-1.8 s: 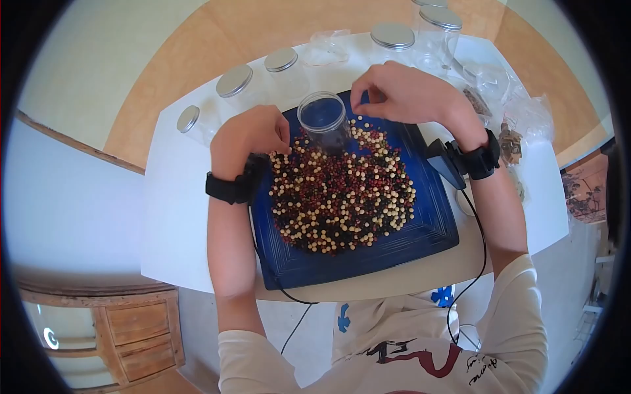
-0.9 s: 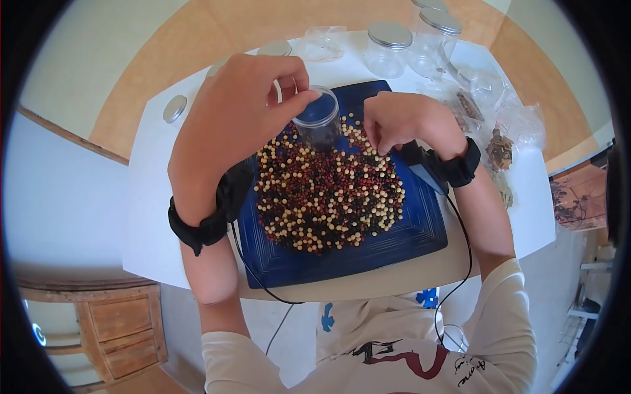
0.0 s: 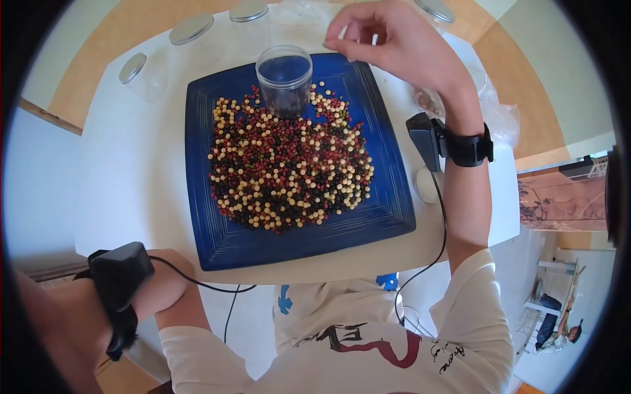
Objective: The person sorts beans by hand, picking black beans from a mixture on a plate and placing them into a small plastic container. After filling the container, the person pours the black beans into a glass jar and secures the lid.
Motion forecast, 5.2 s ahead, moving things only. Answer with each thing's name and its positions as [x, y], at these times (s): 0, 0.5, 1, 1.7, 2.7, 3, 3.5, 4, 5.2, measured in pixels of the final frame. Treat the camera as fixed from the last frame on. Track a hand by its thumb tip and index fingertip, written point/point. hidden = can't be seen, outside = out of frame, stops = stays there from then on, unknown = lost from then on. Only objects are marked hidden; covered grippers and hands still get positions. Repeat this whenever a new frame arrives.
black bean: [324, 44] [290, 52] hidden hidden hidden hidden hidden hidden hidden
black bean: hidden hidden hidden hidden hidden hidden [308, 127] [302, 73] hidden
right hand: [326, 52]/[335, 48] [297, 57]/[301, 51] [311, 125]/[296, 118] [312, 136]/[305, 127] [314, 103]/[305, 94] [321, 128]/[311, 123] [317, 125]/[312, 120] [313, 81]/[307, 71] [322, 115]/[315, 114]

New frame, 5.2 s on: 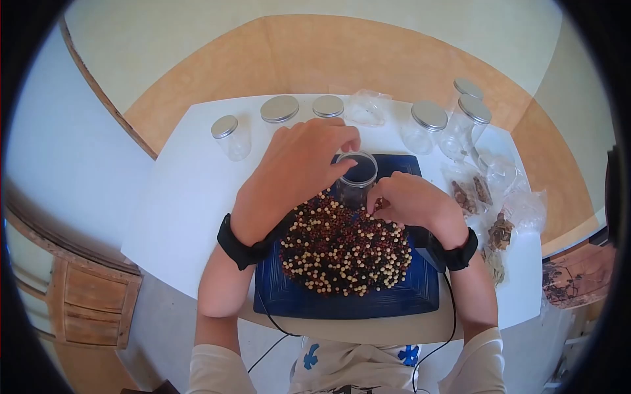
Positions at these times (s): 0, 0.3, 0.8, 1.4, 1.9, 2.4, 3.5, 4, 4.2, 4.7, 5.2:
left hand: [351, 161]/[345, 152] [321, 176]/[318, 169] [313, 215]/[321, 210] [321, 210]/[319, 207] [320, 168]/[312, 159] [347, 157]/[342, 151] [325, 209]/[326, 212] [320, 211]/[321, 213] [317, 202]/[321, 202] [348, 158]/[337, 147] [304, 195]/[313, 190]
right hand: [377, 210]/[372, 208] [382, 215]/[378, 213] [382, 216]/[382, 216] [368, 171]/[375, 167] [374, 209]/[376, 208] [377, 218]/[374, 218] [362, 201]/[368, 196] [375, 219]/[369, 214] [372, 217]/[366, 212] [372, 222]/[368, 216] [363, 183]/[367, 175]

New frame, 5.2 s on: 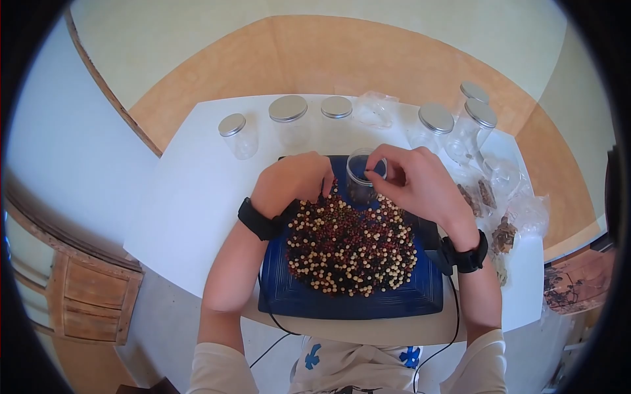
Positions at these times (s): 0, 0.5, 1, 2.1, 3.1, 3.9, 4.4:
left hand: [311, 194]/[320, 190] [311, 199]/[317, 193] [338, 153]/[335, 145] [301, 183]/[304, 184] [302, 180]/[307, 175] [350, 150]/[350, 145] [348, 143]/[348, 141]
right hand: [372, 184]/[375, 176] [368, 219]/[364, 214] [374, 220]/[372, 217] [375, 178]/[381, 171] [379, 154]/[395, 159] [381, 164]/[399, 171] [391, 181]/[402, 183]

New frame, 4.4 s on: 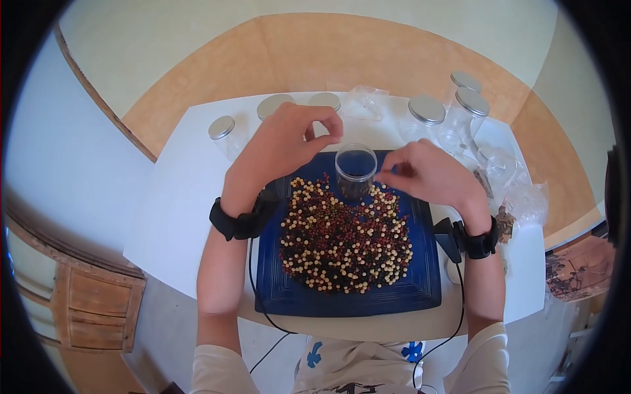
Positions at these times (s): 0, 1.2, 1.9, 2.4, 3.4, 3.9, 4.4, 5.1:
left hand: [334, 139]/[334, 137] [293, 193]/[299, 188] [301, 180]/[301, 172] [350, 150]/[338, 142] [330, 152]/[316, 149] [291, 201]/[298, 195] [291, 203]/[298, 195] [336, 154]/[335, 147]
right hand: [380, 175]/[392, 177] [376, 167]/[377, 162] [367, 163]/[373, 159] [391, 169]/[393, 165] [406, 213]/[407, 209] [372, 165]/[376, 162] [364, 158]/[372, 154] [373, 162]/[381, 159]

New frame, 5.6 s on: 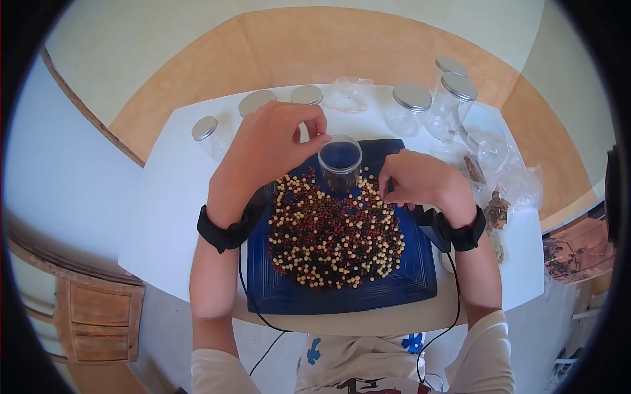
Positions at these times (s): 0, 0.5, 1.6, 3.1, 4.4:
left hand: [324, 140]/[313, 134] [290, 197]/[298, 188] [293, 202]/[298, 193] [321, 128]/[310, 121] [289, 167]/[290, 162]
right hand: [389, 198]/[388, 195] [390, 210]/[392, 207] [347, 157]/[358, 154] [381, 205]/[379, 200] [360, 153]/[365, 147]

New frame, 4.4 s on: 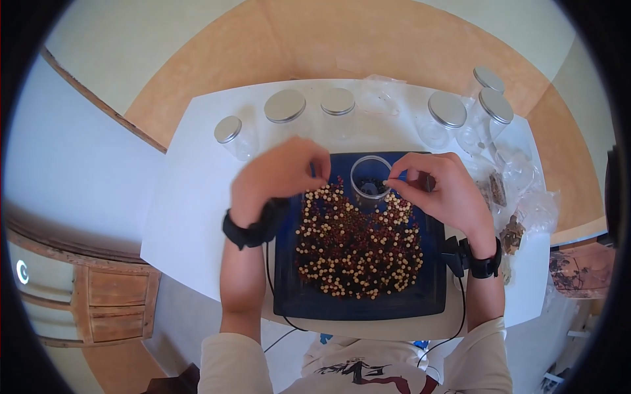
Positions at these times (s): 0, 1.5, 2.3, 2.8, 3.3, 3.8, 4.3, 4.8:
black bean: hidden hidden hidden hidden [383, 228] [379, 186] hidden hidden
left hand: [319, 183]/[320, 177] [321, 213]/[329, 205] [340, 225]/[341, 222] [344, 220]/[347, 216] [347, 217]/[352, 215] [354, 220]/[359, 217] [361, 220]/[361, 221] [355, 220]/[359, 219]
right hand: [393, 184]/[398, 178] [397, 225]/[394, 220] [394, 228]/[392, 222] [391, 224]/[389, 216] [391, 232]/[388, 225] [388, 186]/[391, 179] [391, 188]/[394, 182] [392, 225]/[392, 218]

